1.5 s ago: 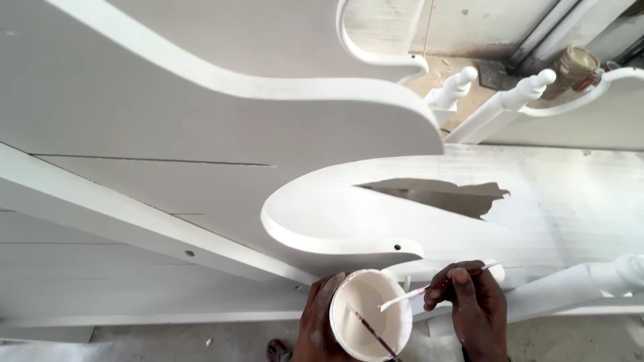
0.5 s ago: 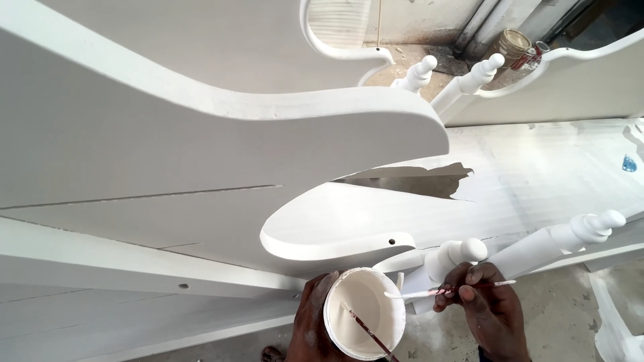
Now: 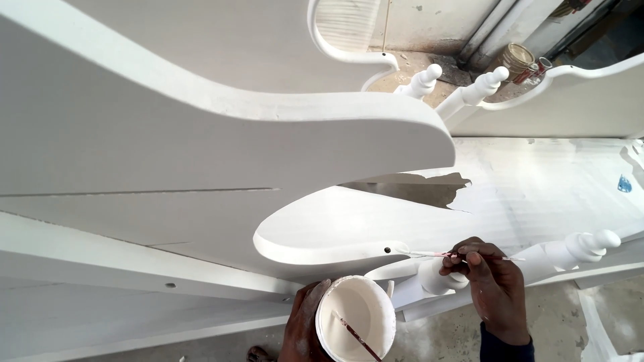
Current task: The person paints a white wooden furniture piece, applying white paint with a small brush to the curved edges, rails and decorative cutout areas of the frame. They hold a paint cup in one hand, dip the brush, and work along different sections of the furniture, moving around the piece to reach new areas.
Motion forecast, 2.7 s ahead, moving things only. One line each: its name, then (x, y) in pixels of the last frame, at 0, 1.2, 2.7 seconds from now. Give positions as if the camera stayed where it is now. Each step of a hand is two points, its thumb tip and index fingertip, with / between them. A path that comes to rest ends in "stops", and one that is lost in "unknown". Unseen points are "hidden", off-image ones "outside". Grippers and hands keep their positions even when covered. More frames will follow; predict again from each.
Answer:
thin paintbrush with white-coated ends: (458, 255) (452, 241) (433, 233)
right hand: (474, 255)/(458, 253) (462, 237)/(449, 241) (418, 239)/(424, 232)

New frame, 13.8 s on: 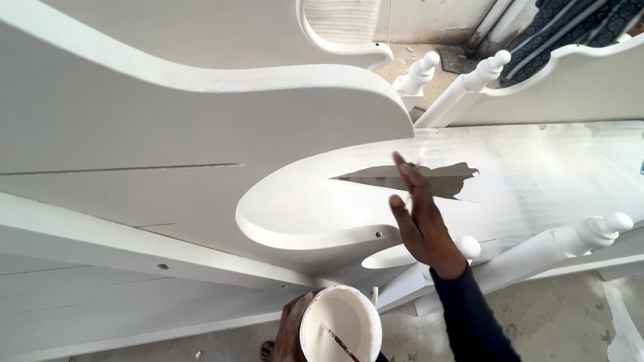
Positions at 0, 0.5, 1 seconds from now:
thin paintbrush with white-coated ends: (414, 181) (354, 193) (438, 196)
right hand: (399, 196)/(408, 160) (335, 222)/(341, 183) (499, 225)/(448, 189)

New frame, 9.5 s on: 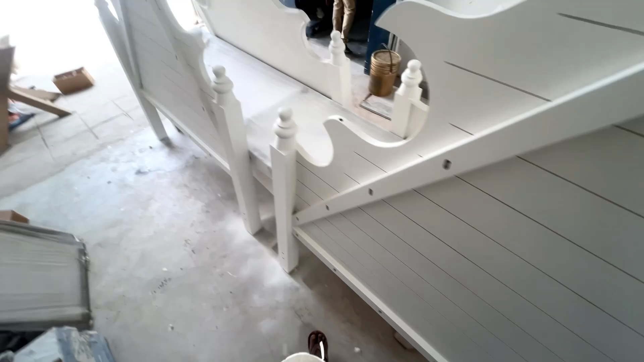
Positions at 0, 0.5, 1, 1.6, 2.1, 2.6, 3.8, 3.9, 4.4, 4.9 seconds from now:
white paint cup: hidden hidden hidden (327, 273) (341, 280) (349, 272) (375, 251) (366, 249) (367, 243) (356, 227)
thin paintbrush with white-coated ends: hidden hidden (401, 282) (392, 287) (382, 294) (378, 282) (453, 354) (440, 319) (430, 281) (463, 284)

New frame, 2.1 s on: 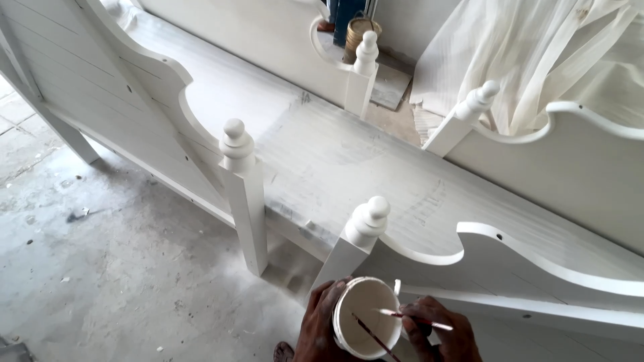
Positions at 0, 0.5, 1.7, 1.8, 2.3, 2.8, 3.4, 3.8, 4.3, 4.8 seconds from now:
white paint cup: (367, 318) (380, 313) (405, 282) (398, 287) (397, 277) (382, 264) (376, 277) (378, 280) stops
thin paintbrush with white-coated ends: (415, 319) (415, 317) (480, 342) (480, 333) (479, 310) (525, 319) (542, 302) (545, 302) (546, 303) (538, 307)
left hand: (375, 335)/(341, 282) (392, 347)/(357, 277) (372, 312)/(366, 276) (394, 284)/(386, 241) (395, 288)/(378, 232) (380, 262)/(364, 223) (361, 277)/(355, 232) (362, 281)/(356, 236) (365, 286)/(358, 236) (368, 290)/(359, 237)
right hand: (405, 319)/(404, 309) (407, 320)/(408, 306) (504, 345)/(509, 337) (501, 334)/(503, 321) (499, 317)/(500, 303) (544, 328)/(550, 318) (553, 306)/(559, 296) (547, 305)/(552, 295) (542, 304)/(552, 293) (528, 303)/(540, 292)

